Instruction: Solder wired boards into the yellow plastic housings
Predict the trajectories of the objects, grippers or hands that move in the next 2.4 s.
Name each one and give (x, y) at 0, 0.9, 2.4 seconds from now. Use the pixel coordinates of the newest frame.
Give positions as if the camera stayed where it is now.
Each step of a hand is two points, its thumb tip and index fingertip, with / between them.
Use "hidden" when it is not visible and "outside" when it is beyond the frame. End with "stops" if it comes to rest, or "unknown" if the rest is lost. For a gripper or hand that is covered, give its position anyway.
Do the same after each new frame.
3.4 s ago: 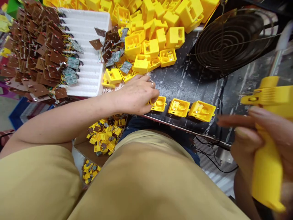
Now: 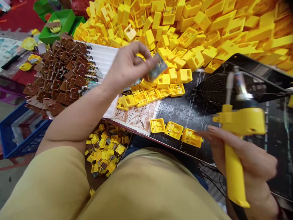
yellow soldering gun: hidden (210, 122) (211, 157)
wired circuit board: (156, 67) (173, 135) hidden
left hand: (156, 54)/(151, 64) (177, 128)/(174, 125) (156, 127)/(155, 128)

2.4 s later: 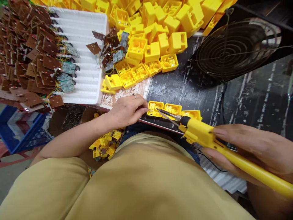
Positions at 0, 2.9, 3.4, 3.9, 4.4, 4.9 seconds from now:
yellow soldering gun: (200, 133) (184, 128) (209, 119) (242, 107) (226, 109) (225, 95)
left hand: (145, 109)/(145, 110) (148, 104)/(148, 106) (149, 106)/(149, 108) (94, 15)/(88, 27) (124, 70)/(116, 60) (162, 59)/(144, 67)
right hand: (208, 146)/(215, 124) (188, 143)/(196, 143) unknown

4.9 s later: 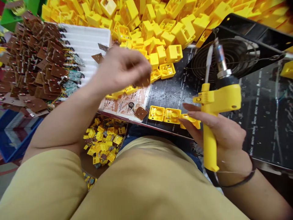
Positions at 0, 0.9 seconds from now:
yellow soldering gun: (220, 100) (212, 90)
wired circuit board: (144, 79) (168, 104)
left hand: (163, 69)/(147, 76) (176, 86)/(178, 91)
right hand: (181, 118)/(186, 115) (171, 112)/(181, 106)

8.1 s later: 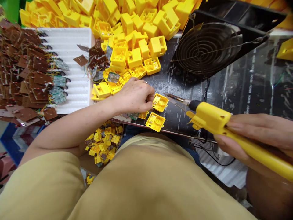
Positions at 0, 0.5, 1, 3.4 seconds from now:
yellow soldering gun: (212, 118) (205, 119) (199, 120) (228, 100)
yellow plastic housing: (155, 122) (155, 122) (155, 122) (150, 110)
left hand: (148, 102)/(147, 104) (142, 95)/(139, 93) (152, 97)/(152, 97) (156, 121)/(158, 105)

